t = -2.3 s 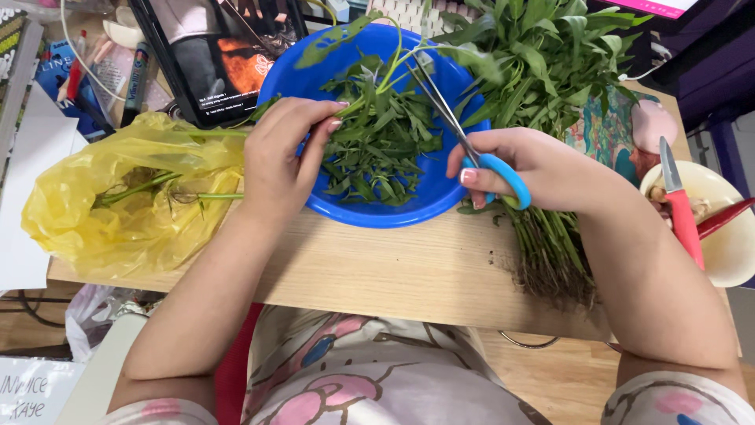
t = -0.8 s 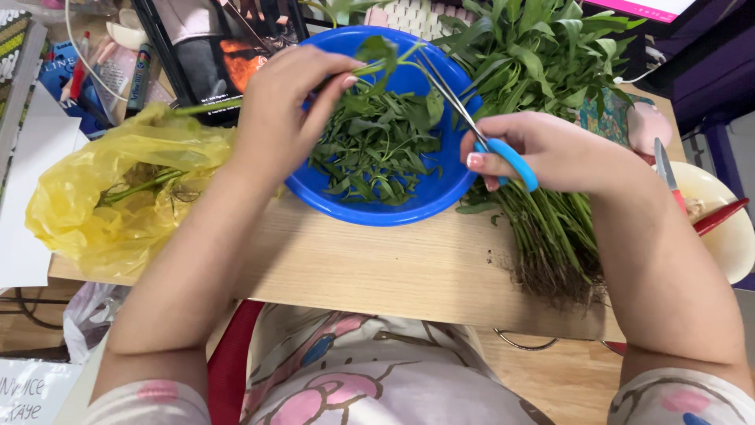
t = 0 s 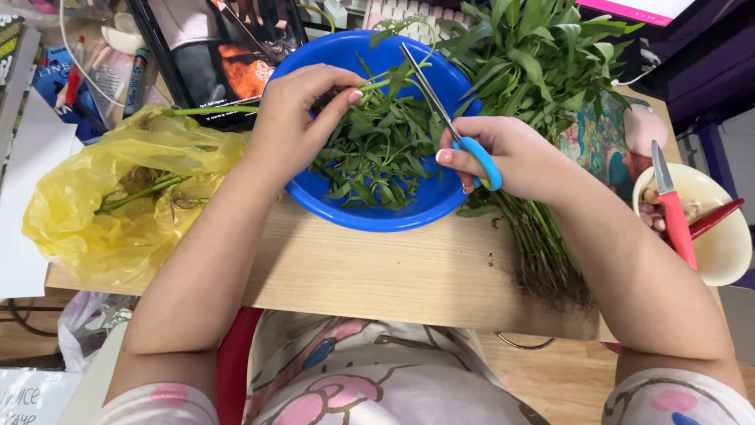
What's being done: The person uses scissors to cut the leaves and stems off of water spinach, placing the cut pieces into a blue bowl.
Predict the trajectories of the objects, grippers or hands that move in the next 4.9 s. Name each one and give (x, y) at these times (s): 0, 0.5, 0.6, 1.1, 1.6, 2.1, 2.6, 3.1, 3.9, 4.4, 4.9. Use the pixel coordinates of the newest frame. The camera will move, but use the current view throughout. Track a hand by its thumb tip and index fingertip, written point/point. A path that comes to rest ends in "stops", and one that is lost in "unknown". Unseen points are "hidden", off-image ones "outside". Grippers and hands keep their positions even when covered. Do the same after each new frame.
blue-handled scissors: (460, 139) (483, 122) (473, 133) (448, 153) (445, 151) (448, 147) (434, 160) (441, 152) (431, 157) (441, 154) (439, 147)
water spinach stalk: (330, 97) (309, 87) (309, 85) (320, 96) (326, 105) (317, 103) (318, 111) (321, 112) (322, 111) (310, 104) (316, 114)
left hand: (356, 95)/(358, 84) (352, 93)/(349, 73) (341, 92)/(349, 62) (353, 83)/(356, 72) (366, 99)/(370, 75) (362, 89)/(362, 74) (368, 101)/(362, 90) (366, 98)/(368, 80) (367, 100)/(350, 69) (354, 90)/(353, 75) (363, 103)/(361, 87)
right hand: (442, 157)/(446, 162) (461, 145)/(461, 138) (452, 157)/(453, 154) (429, 178)/(441, 177) (425, 176)/(437, 175) (425, 169)/(433, 170) (417, 184)/(423, 184) (423, 172)/(430, 177) (415, 176)/(420, 177) (425, 177)/(430, 180) (421, 167)/(432, 174)

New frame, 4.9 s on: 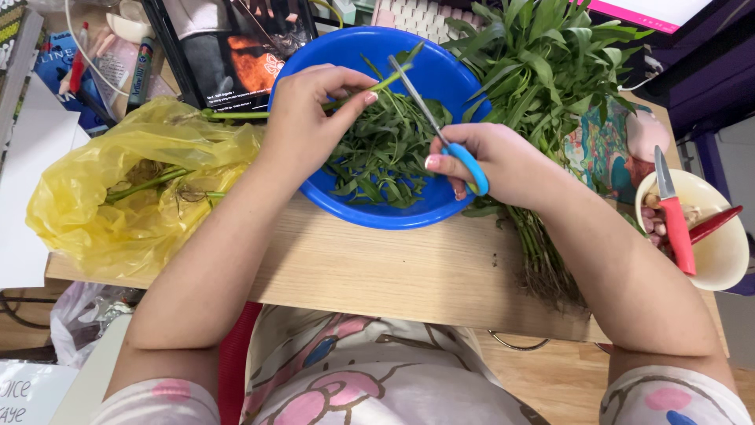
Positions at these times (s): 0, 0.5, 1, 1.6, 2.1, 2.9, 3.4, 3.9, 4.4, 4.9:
blue-handled scissors: (447, 144) (441, 153) (459, 132) (442, 138) (431, 132) (422, 145) (435, 136) (432, 138) (430, 134) (425, 144)
water spinach stalk: (324, 106) (322, 106) (324, 103) (323, 101) (325, 101) (327, 101) (338, 94) (336, 88) (338, 94) (337, 96)
left hand: (372, 97)/(371, 81) (372, 93)/(371, 78) (366, 95)/(366, 85) (363, 89)/(366, 80) (363, 87)/(364, 81) (363, 87)/(360, 86) (356, 96)/(355, 99) (354, 90)/(360, 81) (355, 93)/(352, 77) (357, 94)/(357, 86)
right hand: (428, 164)/(438, 170) (424, 176)/(433, 180) (438, 150)/(446, 156) (420, 157)/(437, 164) (412, 148)/(422, 157) (403, 166)/(414, 172) (412, 152)/(425, 159) (416, 155)/(422, 161) (412, 149)/(423, 157) (411, 160)/(414, 168)

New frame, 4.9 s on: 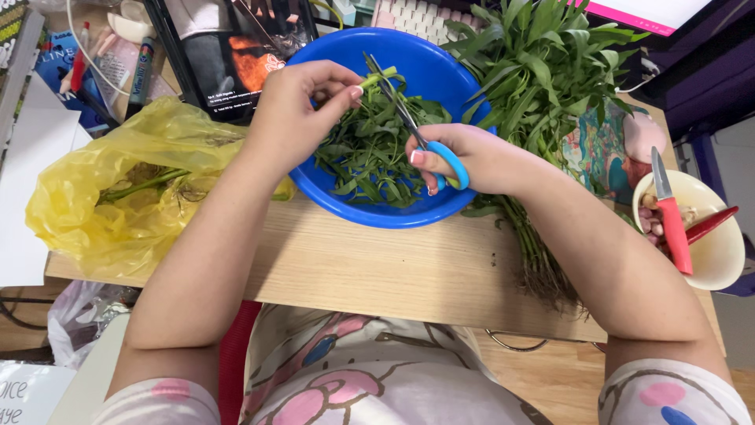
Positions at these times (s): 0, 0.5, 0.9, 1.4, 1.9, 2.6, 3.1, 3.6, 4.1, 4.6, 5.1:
blue-handled scissors: (423, 143) (427, 134) (422, 144) (420, 138) (428, 136) (420, 147) (422, 141) (411, 153) (413, 148) (443, 110) (182, 139)
water spinach stalk: (336, 94) (336, 95) (332, 85) (332, 96) (335, 94) (335, 101) (335, 93) (335, 97) (335, 99) outside (135, 206)
yellow plastic bag: (136, 189) (136, 189) (136, 189) (136, 189) (136, 189) (136, 189) (136, 189) (136, 189) (136, 189) (136, 189) (89, 217)
left hand: (356, 93)/(356, 85) (351, 93)/(353, 85) (344, 80)/(342, 76) (353, 92)/(353, 84) (351, 95)/(350, 94) (359, 98)/(359, 97) (348, 91)/(349, 87) (357, 95)/(355, 95) (351, 107)/(350, 102) outside/(55, 116) (178, 216)/(183, 185)
right hand: (410, 159)/(413, 167) (410, 149)/(416, 156) (401, 164)/(414, 168) (398, 155)/(409, 162) (407, 152)/(418, 160) (402, 165)/(412, 169) (402, 157)/(412, 162) (390, 171)/(405, 176) (392, 162)/(404, 171) (420, 137)/(429, 123) (203, 188)/(182, 134)

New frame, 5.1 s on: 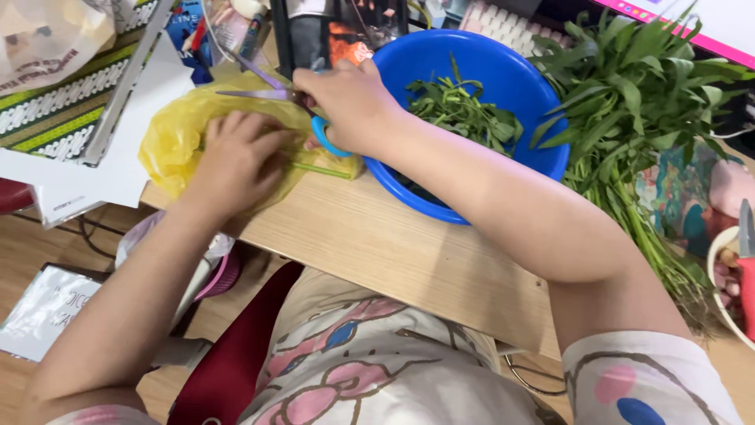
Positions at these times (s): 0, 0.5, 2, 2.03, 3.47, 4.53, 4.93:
blue-handled scissors: (304, 100) (327, 87) (650, 101) (656, 112) (694, 129) (574, 110) (506, 99)
water spinach stalk: hidden hidden hidden hidden (710, 193) (562, 108) (483, 63)
yellow plastic bag: (230, 142) (207, 148) (320, 46) stops
left hand: (282, 164)/(292, 140) (276, 147)/(271, 137) (469, 103)/(437, 107) (489, 114)/(462, 113) (642, 249)/(666, 197) (702, 108)/(698, 125) outside
right hand: (308, 145)/(306, 96) (317, 116)/(311, 75) (609, 120)/(640, 113) (614, 131)/(646, 121) (697, 162)/(691, 134) unknown

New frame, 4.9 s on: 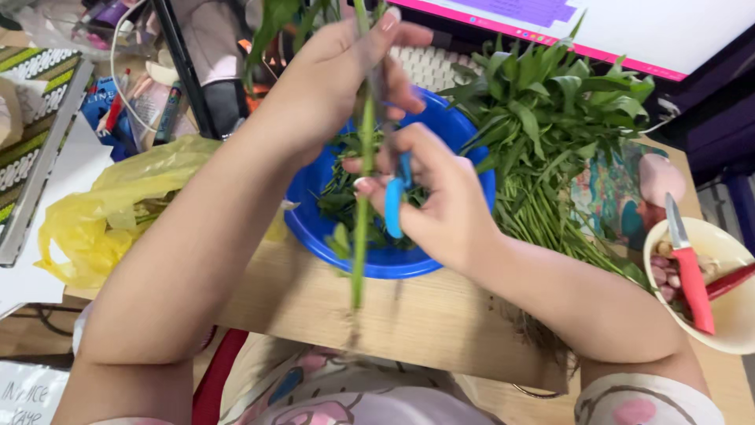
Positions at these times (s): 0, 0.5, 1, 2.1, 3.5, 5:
blue-handled scissors: (394, 165) (588, 147) (470, 169) (457, 187) (459, 187) (443, 180)
water spinach stalk: (367, 130) (343, 128) (333, 171) (337, 155) (349, 160) (332, 156)
left hand: (390, 14)/(425, 35) (376, 139)/(364, 134) (387, 169)/(363, 169) (377, 142)/(377, 132) (378, 160)/(378, 144) (364, 154)/(362, 134)
right hand: (375, 188)/(398, 164) (580, 199)/(531, 130) (457, 194)/(440, 170) (446, 213)/(441, 207) (449, 205)/(443, 206) (433, 199)/(435, 208)

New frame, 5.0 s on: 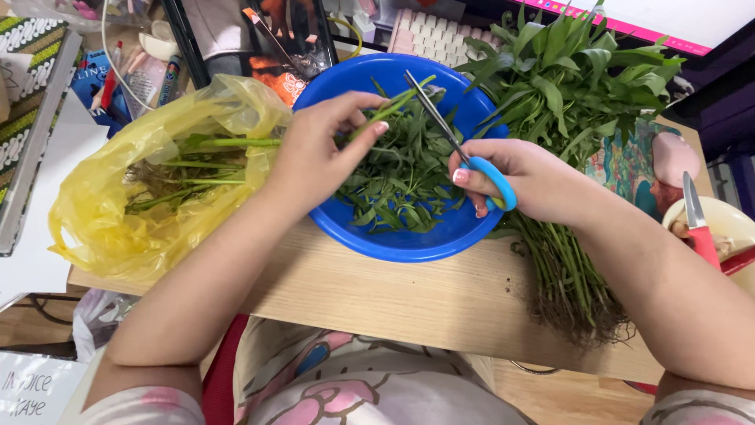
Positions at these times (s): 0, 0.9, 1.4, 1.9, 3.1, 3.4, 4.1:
blue-handled scissors: (465, 158) (443, 166) (459, 160) (449, 170) (452, 174) (448, 164) (503, 119)
water spinach stalk: (348, 132) (333, 116) (334, 121) (342, 130) (331, 113) (348, 127) (449, 49)
left hand: (383, 130)/(380, 109) (376, 105)/(374, 97) (363, 117)/(363, 110) (375, 126)/(373, 114) (361, 107)/(358, 96) (379, 121)/(379, 108) (419, 6)/(423, 30)
right hand: (454, 179)/(455, 188) (432, 185)/(436, 195) (445, 173)/(445, 182) (440, 188)/(439, 199) (439, 195)/(440, 196) (435, 181)/(435, 186) (446, 121)/(494, 73)

